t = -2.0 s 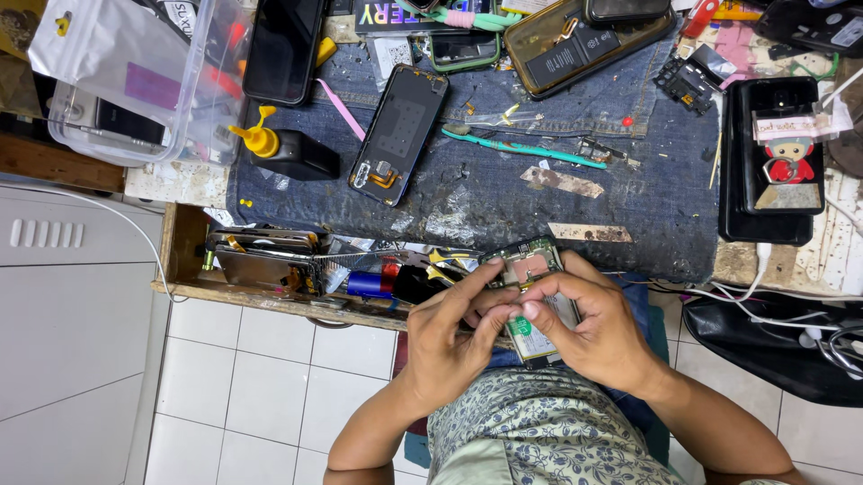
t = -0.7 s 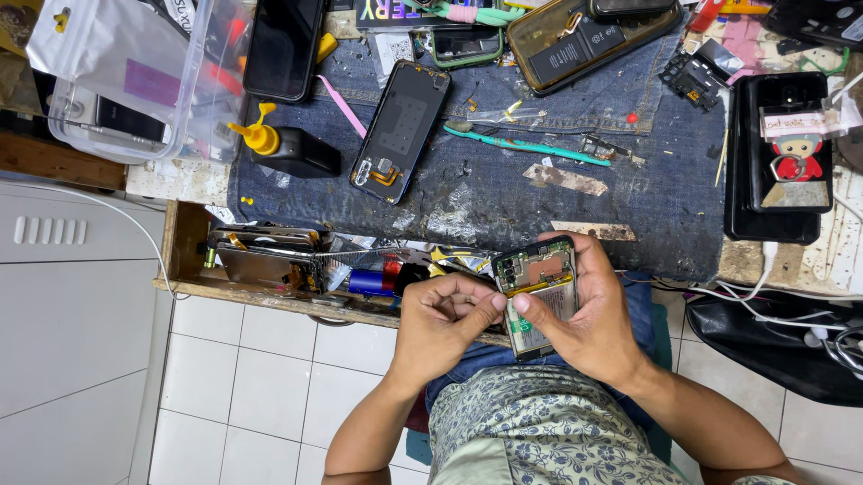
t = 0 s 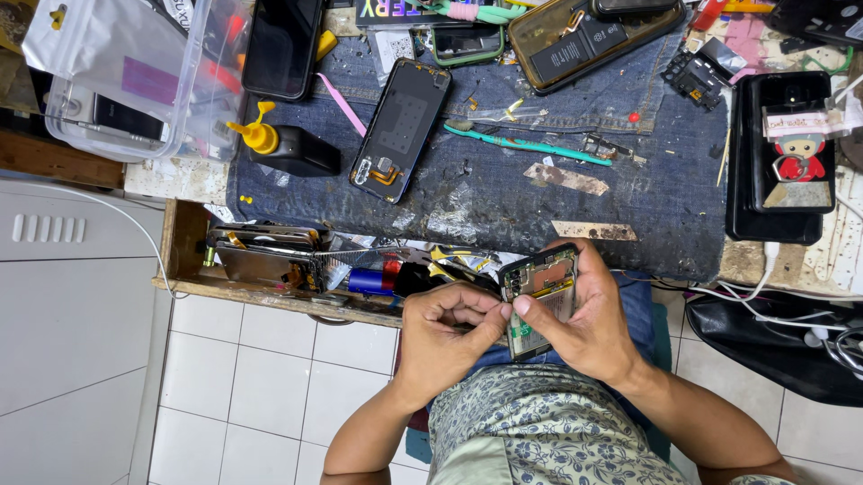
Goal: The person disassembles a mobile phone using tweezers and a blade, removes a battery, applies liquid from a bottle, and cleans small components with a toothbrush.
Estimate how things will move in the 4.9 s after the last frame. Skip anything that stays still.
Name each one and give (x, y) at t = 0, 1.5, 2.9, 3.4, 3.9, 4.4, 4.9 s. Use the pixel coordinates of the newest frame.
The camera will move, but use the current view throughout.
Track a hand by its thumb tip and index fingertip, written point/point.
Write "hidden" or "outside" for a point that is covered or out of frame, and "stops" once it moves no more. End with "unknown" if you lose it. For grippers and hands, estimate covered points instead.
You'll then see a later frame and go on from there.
opened phone with exposed battery: (542, 300) (578, 319) (552, 285) (553, 284) (554, 284) (554, 289) (567, 275)
left hand: (506, 313)/(500, 309) (540, 323)/(539, 321) (542, 296)/(535, 266) (541, 296)/(534, 266) (539, 295)/(532, 267) (542, 301)/(535, 269) (542, 298)/(537, 255)
right hand: (520, 302)/(538, 252) (558, 309)/(577, 272) (565, 274)/(556, 262) (568, 275)/(557, 261) (570, 284)/(561, 266) (575, 277)/(561, 263) (596, 253)/(580, 242)

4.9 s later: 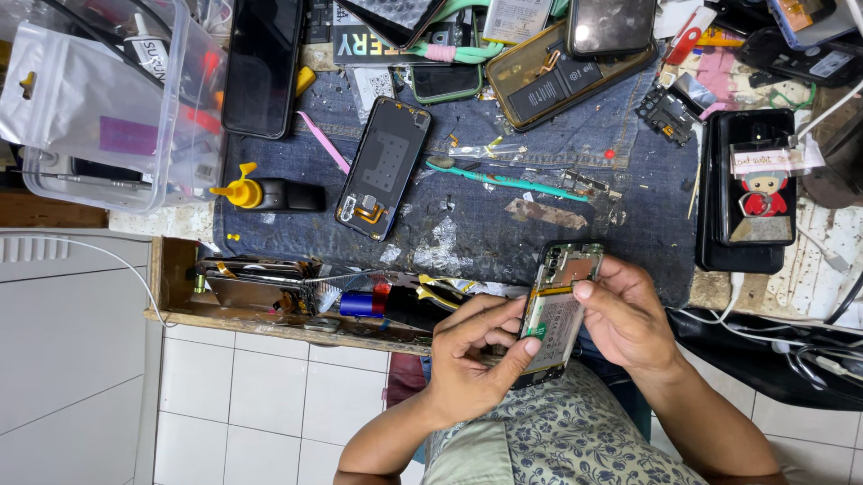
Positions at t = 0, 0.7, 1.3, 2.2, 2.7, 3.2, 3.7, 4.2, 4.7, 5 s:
opened phone with exposed battery: (556, 314) (604, 282) (644, 250) (638, 240) stops
white plastic pouch with purple label: (92, 108) (92, 108) outside (30, 42) outside (64, 38) (44, 52) stops
left hand: (532, 340)/(526, 299) (511, 327)/(509, 310) outside (150, 81)/(146, 81) outside (163, 110)/(107, 73) (110, 101)/outside (157, 146)/(134, 138) (76, 110)/(51, 94) outside
right hand: (583, 287)/(567, 277) (633, 260)/(629, 232) (670, 228)/(673, 206) (664, 222)/(671, 199) stops

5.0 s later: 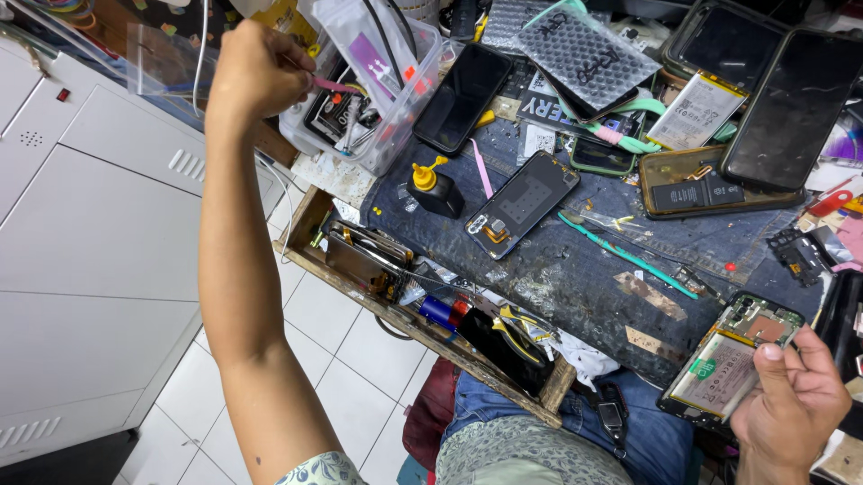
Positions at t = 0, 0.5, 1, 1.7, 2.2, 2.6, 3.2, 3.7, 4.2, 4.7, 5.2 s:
opened phone with exposed battery: (728, 360) (717, 361) (665, 362) (679, 360) (638, 373) (627, 404) (638, 409) (635, 364) (646, 361) (644, 353) (733, 337)
white plastic pouch with purple label: (365, 48) (365, 48) (365, 48) (365, 48) (365, 48) (365, 48) (365, 48) (365, 48) (365, 48) (365, 48) (357, 32)
pink tweezers: (328, 85) (257, 54) (573, 335) (536, 257) (611, 433) (620, 477) (628, 453) (639, 417) (667, 392) (717, 367) (793, 353)
left hand: (307, 76)/(308, 66) (237, 62)/(235, 49) (588, 358)/(585, 351) (523, 274)/(515, 266) (591, 392)/(591, 389) (600, 427)/(598, 420) (613, 427)/(615, 425) (615, 383)/(619, 377) (652, 366)/(655, 364) (662, 377)/(675, 355) (367, 53)/(341, 59)
right hand: (765, 352)/(778, 334) (748, 353)/(771, 331) (695, 348)/(710, 313) (711, 343)/(731, 309) (656, 371)/(680, 314) (652, 435)/(671, 356) (674, 440)/(686, 373) (736, 390)/(742, 349) (690, 431)/(665, 371) (688, 378)/(699, 349) (741, 359)/(752, 338)

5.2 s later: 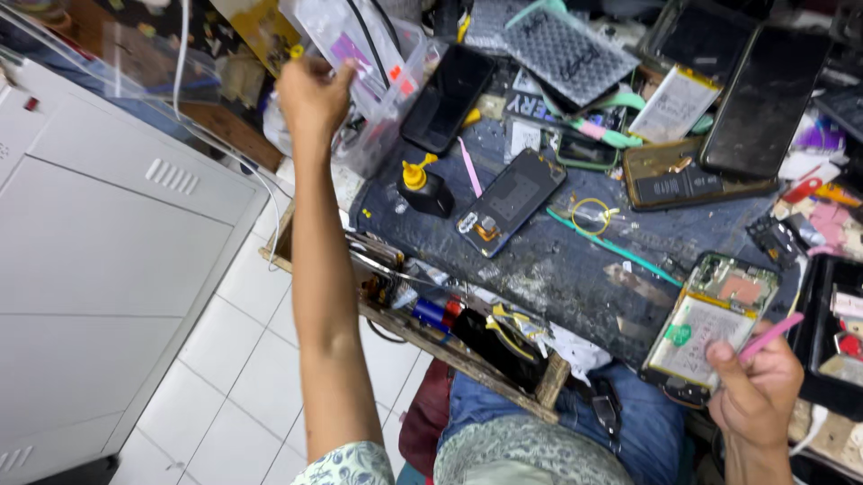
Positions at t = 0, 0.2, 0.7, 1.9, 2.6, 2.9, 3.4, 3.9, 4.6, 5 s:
opened phone with exposed battery: (711, 327) (712, 332) (719, 335) (727, 336) stops
white plastic pouch with purple label: (340, 40) (292, 19) (335, 66) (317, 45) (359, 62) (356, 60) (362, 60) (348, 76) (358, 84) (358, 84)
pink tweezers: (766, 339) (772, 343) (781, 343) (788, 342) (788, 348) stops
left hand: (350, 60)/(324, 66) (309, 34)/(289, 23) (332, 97)/(308, 75) (303, 90)/(288, 75) (385, 109)/(376, 93) (382, 109)/(376, 97) (384, 111)/(368, 96) (320, 36)/(328, 78) (318, 88)/(304, 78) (305, 50)/(290, 58)
right hand: (718, 347)/(728, 327) (721, 348)/(727, 335) (731, 353)/(737, 336) (736, 354)/(738, 334) stops

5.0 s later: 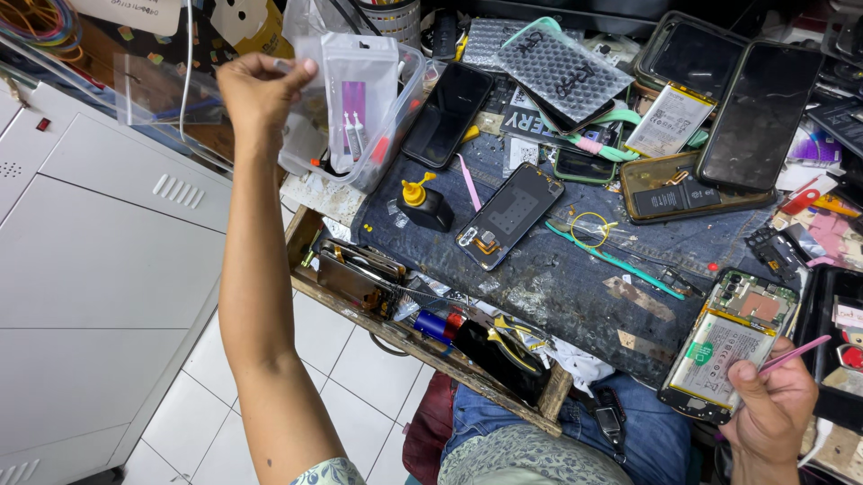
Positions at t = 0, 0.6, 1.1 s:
opened phone with exposed battery: (729, 346) (654, 369) (619, 400)
pink tweezers: (793, 354) (720, 378) (440, 131)
metal-handled craft blade: (283, 66) (564, 282) (352, 133)
left hand: (306, 67)/(291, 75) (632, 331)/(644, 282) (360, 149)/(380, 135)
right hand: (740, 363)/(742, 345) (668, 391)/(669, 365) (629, 408)/(625, 383)

